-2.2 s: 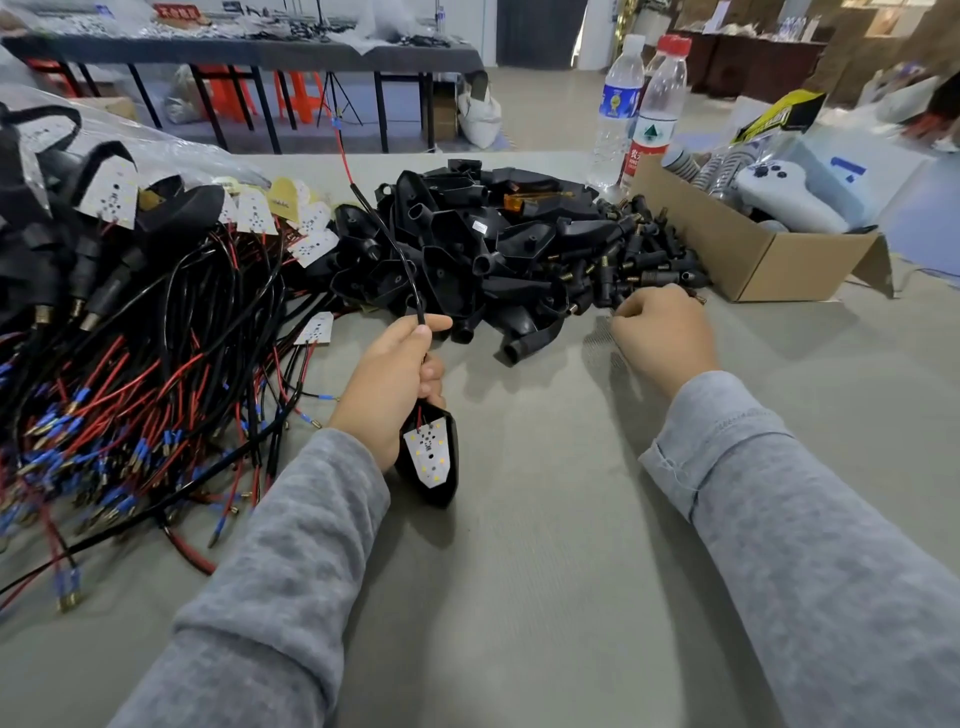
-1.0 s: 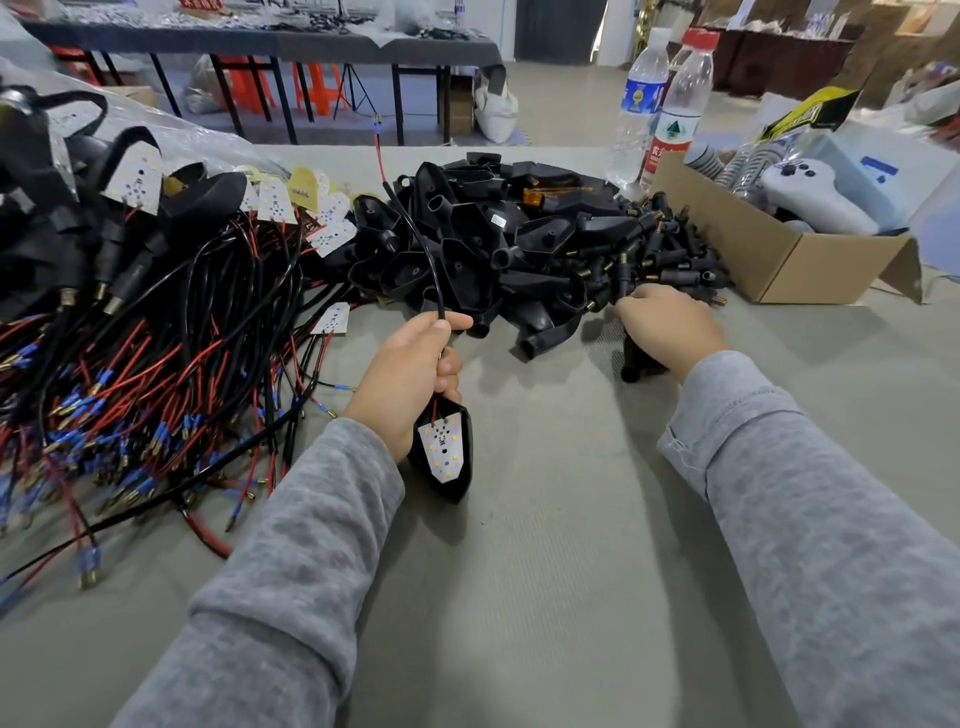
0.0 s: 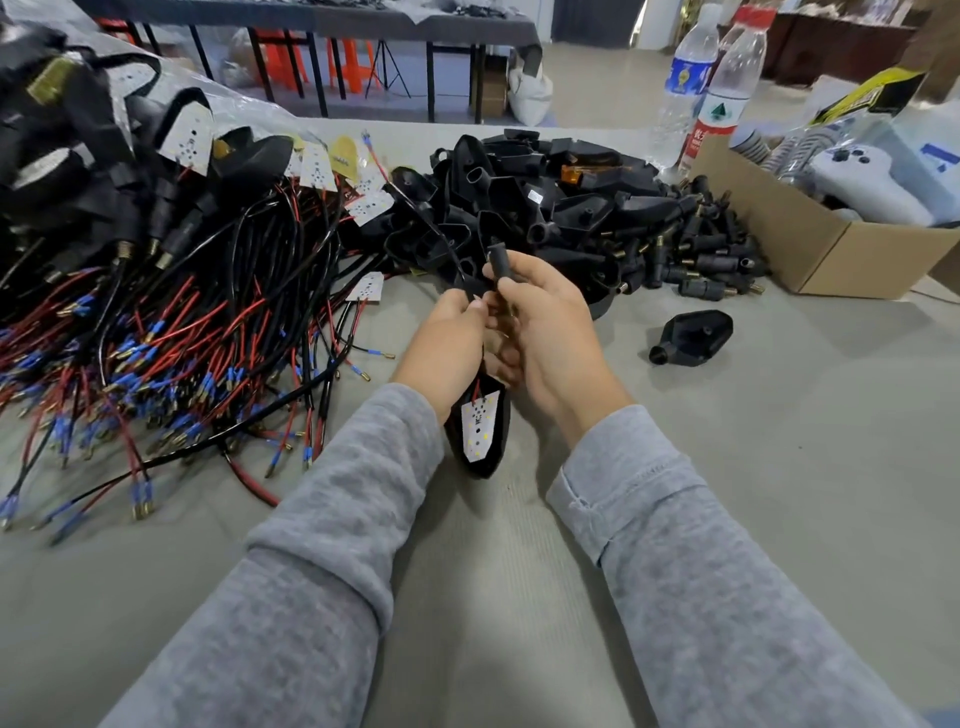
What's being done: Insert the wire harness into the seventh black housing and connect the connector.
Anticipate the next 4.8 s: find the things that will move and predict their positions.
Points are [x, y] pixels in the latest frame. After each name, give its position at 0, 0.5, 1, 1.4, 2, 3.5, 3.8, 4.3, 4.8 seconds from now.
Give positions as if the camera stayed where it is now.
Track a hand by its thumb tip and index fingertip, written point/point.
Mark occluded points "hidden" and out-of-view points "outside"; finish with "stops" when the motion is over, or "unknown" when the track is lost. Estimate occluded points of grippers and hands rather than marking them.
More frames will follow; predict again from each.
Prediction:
black lamp housing with LED board and wire harness: [478, 425] [480, 449] [497, 531] [508, 540] [517, 574] [513, 604] stops
black cylindrical connector with brass tip: [499, 264] [516, 277] [501, 326] [528, 286] [513, 298] [527, 295] [517, 301] [551, 279] [556, 276]
left hand: [481, 301]/[488, 315] [511, 318]/[532, 340] [418, 270]/[434, 248] [463, 273]/[488, 253] [500, 309]/[521, 321] [467, 293]/[490, 310] [439, 312]/[453, 258] [498, 289]/[508, 299] [499, 285]/[509, 295]
right hand: [499, 287]/[481, 265] [528, 300]/[502, 279] [502, 322]/[486, 319] [528, 282]/[531, 277] [509, 264]/[489, 290] [522, 266]/[499, 278] [512, 272]/[487, 282] [567, 248]/[537, 253] [577, 250]/[541, 257]

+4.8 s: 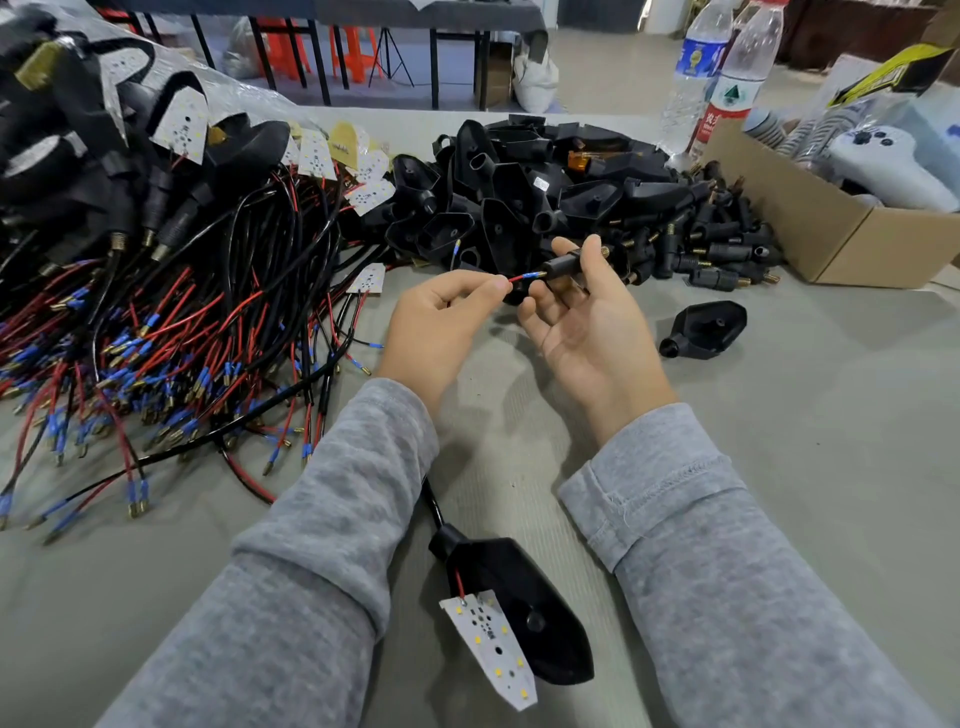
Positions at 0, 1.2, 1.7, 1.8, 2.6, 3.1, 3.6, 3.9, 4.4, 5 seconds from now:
black lamp housing with LED board and wire harness: [518, 609] [516, 619] [513, 624] [513, 624] [511, 652] [510, 654] [509, 651] [505, 649] [493, 647] [498, 644]
black cylindrical connector with brass tip: [561, 266] [505, 281] [506, 281] [506, 282] [504, 296] [520, 285] [504, 284] [514, 283] [534, 273] [533, 275]
left hand: [502, 275]/[512, 285] [473, 282]/[490, 296] [474, 281]/[490, 294] [479, 282]/[491, 293] [451, 256]/[460, 232] [505, 297]/[495, 278] [478, 271]/[475, 271] [405, 230]/[428, 217] [467, 272]/[473, 285] [485, 294]/[492, 294]
right hand: [583, 238]/[546, 245] [541, 252]/[503, 250] [529, 262]/[513, 247] [532, 260]/[516, 245] [552, 255]/[533, 260] [563, 256]/[548, 271] [524, 266]/[529, 254] [540, 260]/[539, 254] [561, 254]/[562, 253] [562, 255]/[564, 255]

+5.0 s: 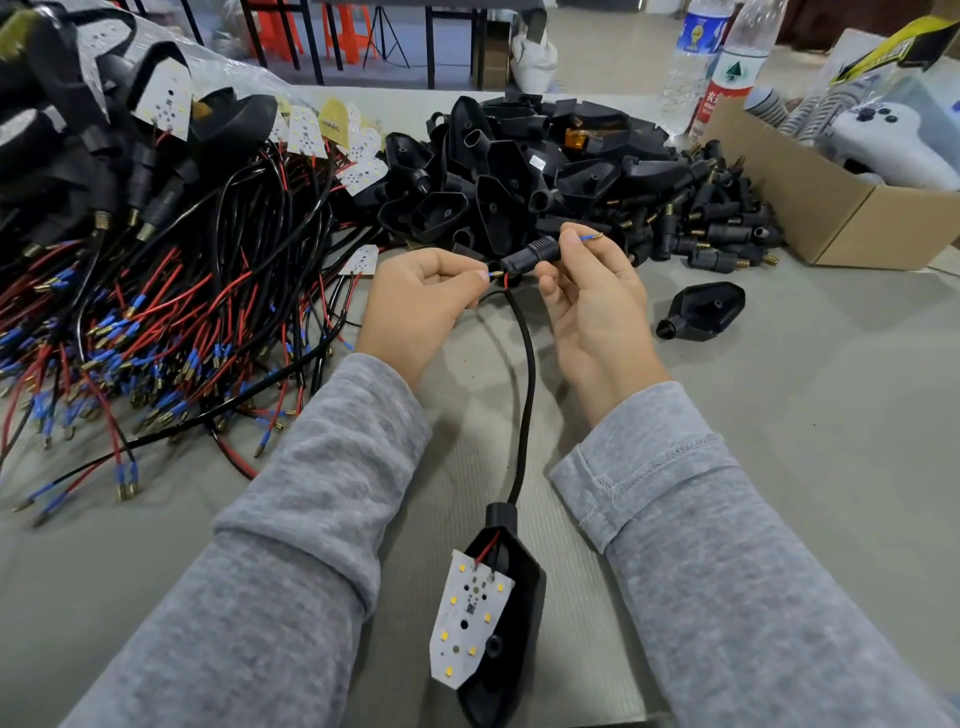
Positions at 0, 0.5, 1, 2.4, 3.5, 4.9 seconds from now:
left hand: [480, 274]/[487, 275] [480, 263]/[485, 261] [487, 267]/[495, 277] [480, 263]/[485, 270] [461, 256]/[468, 279] [482, 264]/[496, 270]
right hand: [559, 235]/[561, 235] [556, 236]/[559, 237] [560, 233]/[560, 237] [543, 242]/[547, 247] stops

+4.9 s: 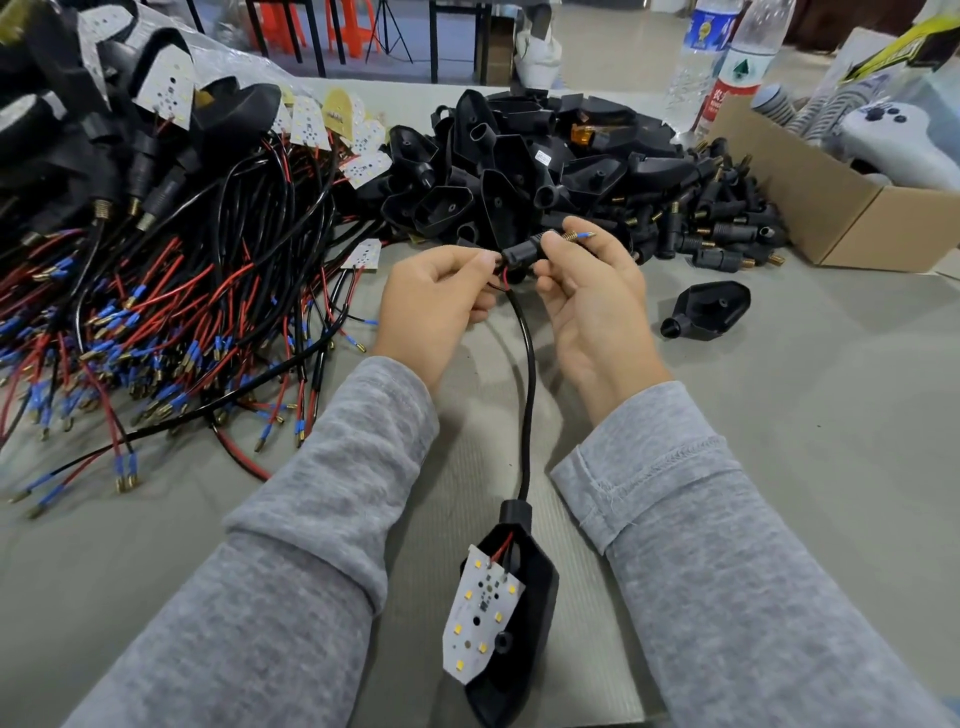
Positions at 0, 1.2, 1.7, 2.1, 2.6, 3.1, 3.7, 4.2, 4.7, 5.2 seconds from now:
black lamp housing with LED board and wire harness: [504, 623] [503, 629] [506, 627] [503, 630] [508, 619] [511, 616] [510, 615] [496, 631] [491, 638] [491, 619]
black cylindrical connector with brass tip: [523, 252] [507, 257] [516, 253] [515, 262] [537, 255] [525, 258] [523, 257] [527, 264] [536, 258] [549, 278]
left hand: [486, 259]/[500, 265] [477, 267]/[490, 271] [480, 271]/[495, 277] [484, 272]/[500, 282] [508, 292]/[520, 306] [503, 277]/[514, 295] [487, 274]/[496, 291] [507, 265]/[512, 290] [494, 269]/[528, 297] [510, 290]/[521, 318]
right hand: [542, 241]/[556, 224] [518, 244]/[521, 238] [529, 243]/[532, 235] [525, 244]/[525, 242] [554, 231]/[551, 244] [540, 235]/[534, 253] [560, 226]/[530, 231] [554, 228]/[522, 234] [577, 221]/[542, 229] [577, 225]/[569, 261]

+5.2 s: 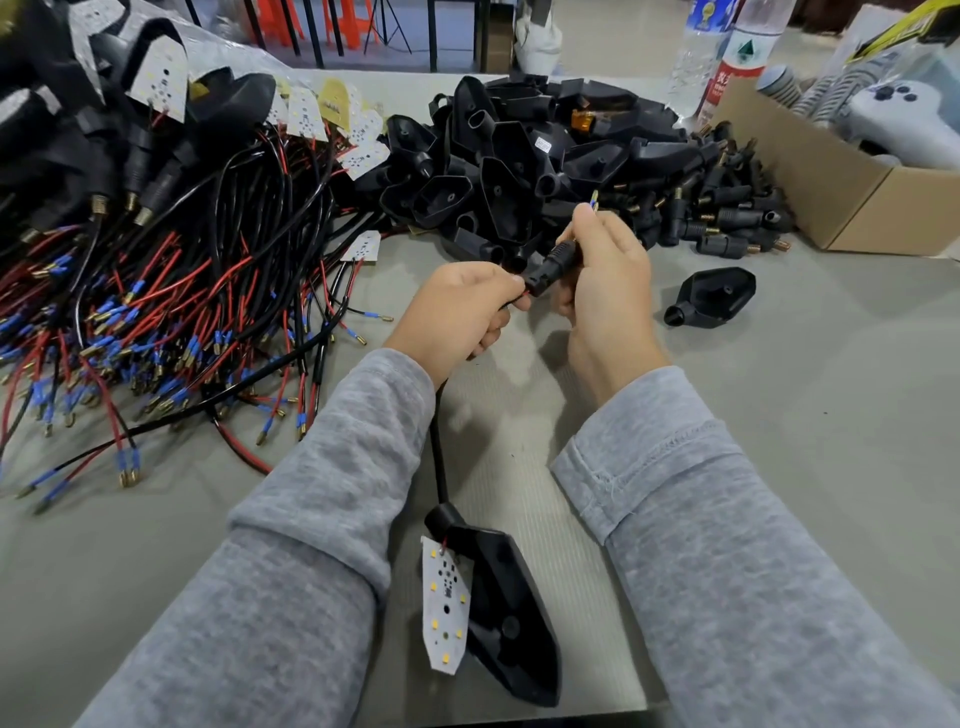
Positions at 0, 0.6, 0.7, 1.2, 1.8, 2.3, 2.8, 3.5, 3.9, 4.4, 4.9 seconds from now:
black lamp housing with LED board and wire harness: [495, 611] [480, 602] [480, 603] [471, 602] [455, 567] [454, 568] [452, 568] [455, 538] [451, 534] [453, 518] [462, 500]
black cylindrical connector with brass tip: [550, 267] [535, 258] [534, 259] [553, 264] [546, 258] [528, 255] [526, 255] [511, 262] [522, 267] [520, 281] [520, 306]
left hand: [511, 280]/[522, 309] [501, 269]/[507, 286] [504, 265]/[511, 281] [509, 297]/[525, 308] [505, 286]/[514, 281] [502, 278]/[507, 275] [492, 255]/[498, 263] [494, 253]/[504, 251] [510, 272]/[511, 282] [495, 282]/[523, 277] [517, 305]/[536, 282]
right hand: [578, 213]/[570, 250] [580, 214]/[547, 227] [581, 213]/[547, 226] [606, 213]/[573, 236] [589, 214]/[556, 239] [525, 228]/[540, 255] [531, 229]/[524, 230] [516, 235]/[515, 229] [556, 218]/[545, 215] [577, 216]/[563, 215] [558, 222]/[554, 221]

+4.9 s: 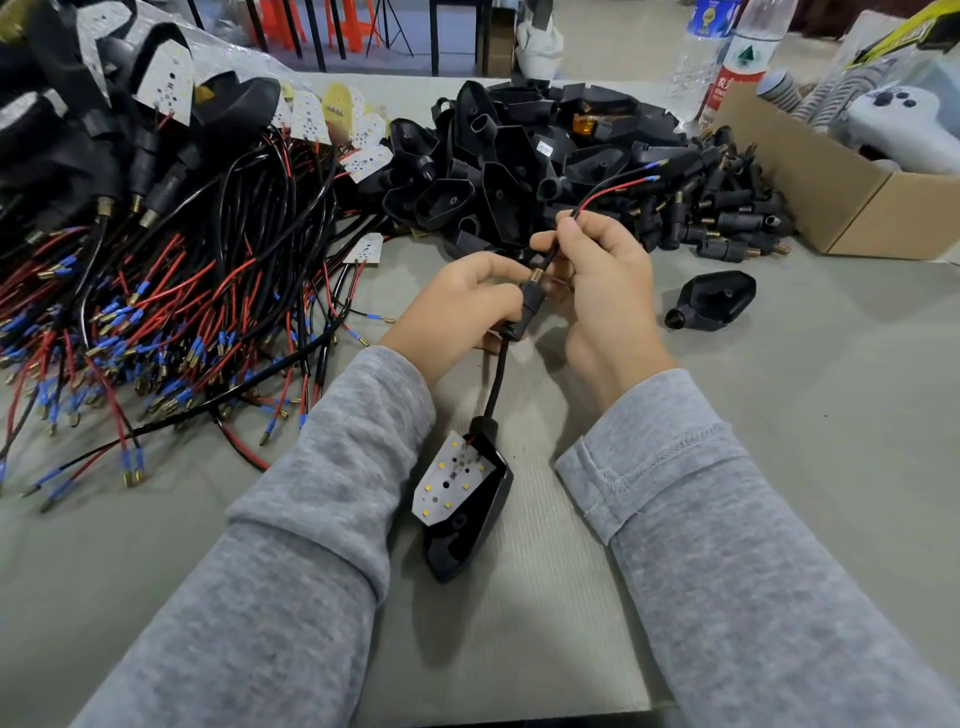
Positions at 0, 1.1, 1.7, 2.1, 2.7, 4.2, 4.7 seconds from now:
black lamp housing with LED board and wire harness: [463, 500] [487, 429] [520, 388] [519, 392] [505, 328] [470, 271] [467, 272]
black cylindrical connector with brass tip: [522, 308] [516, 315] [504, 277] [528, 281] [570, 254] [539, 226] [547, 220]
left hand: [519, 306]/[537, 284] [519, 295]/[524, 277] [503, 257]/[495, 227] [524, 263]/[520, 253] [513, 269]/[542, 279] [475, 237]/[467, 247] [464, 234]/[464, 245]
right hand: [560, 225]/[556, 224] [609, 206]/[603, 205] [507, 232]/[482, 242] [540, 222]/[530, 241] [626, 217]/[605, 231] [493, 253]/[495, 255] [498, 260]/[507, 248]

